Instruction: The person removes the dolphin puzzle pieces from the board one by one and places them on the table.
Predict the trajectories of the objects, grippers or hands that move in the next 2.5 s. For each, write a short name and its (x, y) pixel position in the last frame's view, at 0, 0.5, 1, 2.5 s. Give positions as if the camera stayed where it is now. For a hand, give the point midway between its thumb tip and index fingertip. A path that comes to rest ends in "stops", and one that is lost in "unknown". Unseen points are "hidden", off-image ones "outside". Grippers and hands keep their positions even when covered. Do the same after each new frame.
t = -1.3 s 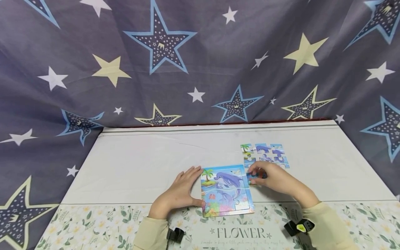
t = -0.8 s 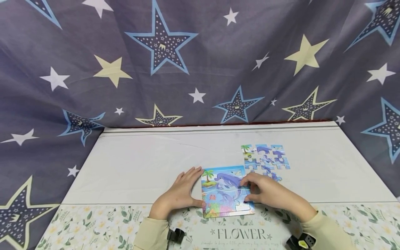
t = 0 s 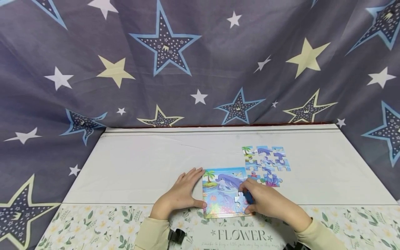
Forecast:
right hand: (237, 201) (238, 196) (246, 187) unknown

